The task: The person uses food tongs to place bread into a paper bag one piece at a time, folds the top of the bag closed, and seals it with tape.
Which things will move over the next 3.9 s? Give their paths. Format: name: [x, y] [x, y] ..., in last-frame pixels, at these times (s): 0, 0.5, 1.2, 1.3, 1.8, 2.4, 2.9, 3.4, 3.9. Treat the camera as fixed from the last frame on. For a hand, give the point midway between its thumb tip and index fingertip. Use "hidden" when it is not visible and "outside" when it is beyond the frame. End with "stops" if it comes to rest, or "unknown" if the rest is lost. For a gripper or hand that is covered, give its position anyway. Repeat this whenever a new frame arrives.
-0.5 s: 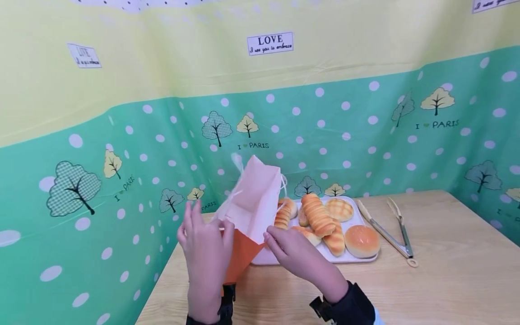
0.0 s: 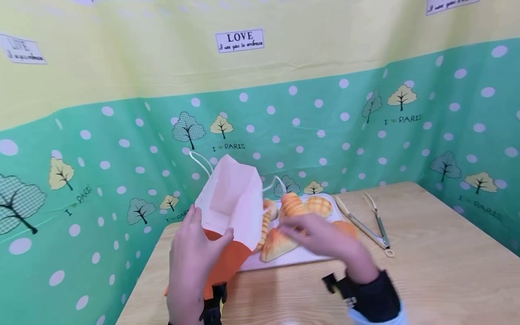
orange paper bag: [229, 221] [220, 224] [217, 228] [217, 228] [220, 229] [224, 227] [221, 230] [221, 223] [219, 223]
metal tongs with cream tips: [371, 224] [368, 221] [366, 217] [367, 209] [312, 224] [295, 183] [256, 223] [261, 212] [339, 189]
long ridged bread roll: [294, 207] [294, 207] [294, 207] [294, 207] [296, 215] [271, 145] [230, 202] hidden hidden

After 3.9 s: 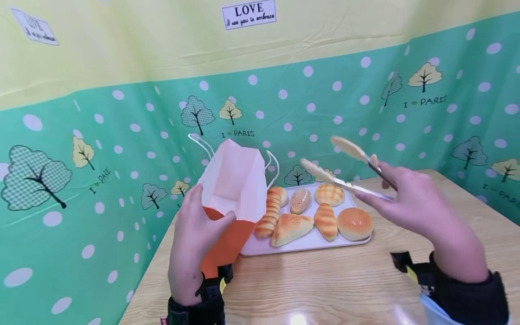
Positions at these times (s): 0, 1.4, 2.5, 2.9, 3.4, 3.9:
metal tongs with cream tips: [357, 174] [365, 175] [271, 209] [298, 177] [349, 201] hidden
round burger bun: [354, 224] [329, 155] [253, 212] hidden hidden hidden
right hand: [362, 182] [368, 179] [278, 213] [308, 186] [353, 209] unknown

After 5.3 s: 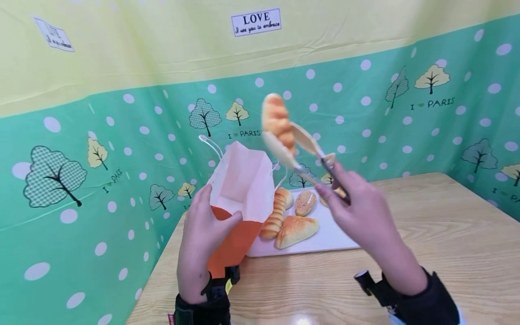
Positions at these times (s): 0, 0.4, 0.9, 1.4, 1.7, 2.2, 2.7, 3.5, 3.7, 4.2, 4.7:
metal tongs with cream tips: [311, 164] [279, 202] [281, 194] [330, 157] [355, 183] [354, 206] [357, 210] [361, 192] [356, 177] [318, 170] [281, 198]
striped croissant: [279, 126] [248, 178] hidden hidden hidden hidden hidden hidden hidden hidden hidden
round crosshatched bun: [327, 198] [327, 198] [327, 198] [327, 198] [327, 198] [336, 200] [338, 205] [334, 182] [324, 162] [269, 141] [237, 177]
right hand: [320, 178] [284, 206] [290, 200] [339, 168] [358, 189] [359, 218] [365, 221] [366, 196] [365, 180] [329, 177] [291, 200]

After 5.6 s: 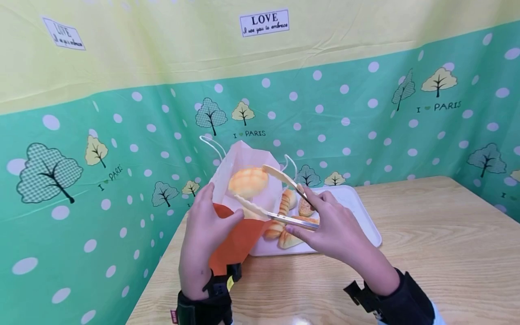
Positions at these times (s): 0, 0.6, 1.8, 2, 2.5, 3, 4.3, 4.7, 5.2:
orange paper bag: [242, 212] [242, 209] [232, 210] [232, 210] [233, 210] [233, 209] [232, 216] [236, 214] [218, 215]
metal tongs with cream tips: [284, 202] [302, 178] [351, 228] [355, 227] [352, 227] [344, 178] [273, 196] [292, 170] [337, 164]
round crosshatched bun: [249, 182] [255, 209] [247, 205] [246, 205] [247, 205] [246, 206] hidden hidden hidden
triangular bread: [290, 238] [290, 238] [316, 231] [322, 231] [322, 229] [308, 157] [242, 180] [242, 196] [216, 194]
left hand: [224, 196] [217, 195] [202, 193] [202, 193] [205, 193] [208, 195] [212, 192] [205, 192] [191, 194]
right hand: [292, 207] [311, 186] [358, 232] [363, 234] [359, 228] [350, 182] [281, 199] [301, 177] [340, 170]

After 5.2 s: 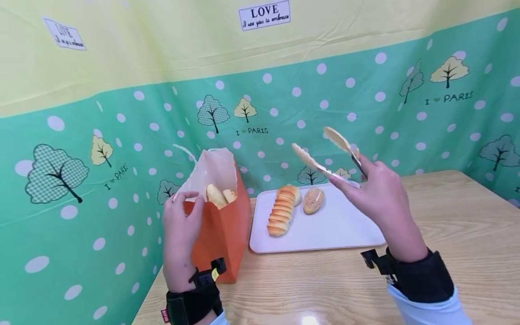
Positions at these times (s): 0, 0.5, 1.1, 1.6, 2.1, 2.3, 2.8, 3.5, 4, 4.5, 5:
orange paper bag: [219, 215] [229, 212] [230, 211] [233, 210] stops
metal tongs with cream tips: [339, 162] [329, 205] [344, 204] [353, 207] [346, 205] [343, 188] [296, 166] [271, 196] [284, 177] [313, 198] [296, 223]
small oval seeded bread: [314, 200] [313, 200] [321, 197] [326, 206] [323, 201] [317, 178] [255, 135] [236, 188] hidden hidden hidden
left hand: [193, 194] [206, 193] [208, 195] [214, 196] [219, 198] [218, 197] [219, 196] [219, 195] [214, 196] stops
right hand: [342, 169] [333, 217] [347, 215] [360, 220] [351, 215] [346, 192] [305, 176] [279, 201] [294, 183] [317, 204] [297, 234]

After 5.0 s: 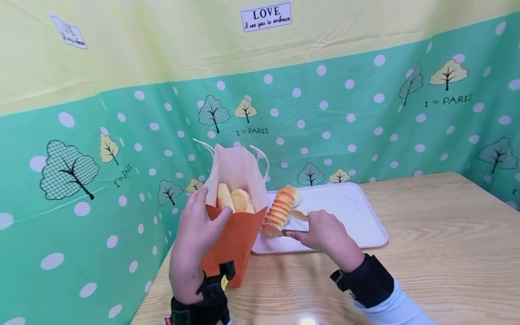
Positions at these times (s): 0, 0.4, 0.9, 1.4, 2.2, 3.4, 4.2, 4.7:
metal tongs with cream tips: [296, 225] [304, 223] [335, 210] [357, 216] [350, 219] [303, 162] [274, 199] [271, 198]
long ridged bread roll: [279, 212] [285, 215] [316, 216] [325, 208] [323, 222] [265, 121] [240, 176] [234, 198]
left hand: [212, 198] [213, 198] [214, 198] [213, 198] [215, 198] [224, 196] [217, 195] [214, 196]
right hand: [297, 236] [310, 232] [340, 224] [359, 229] [358, 227] [313, 174] [281, 203] [280, 202]

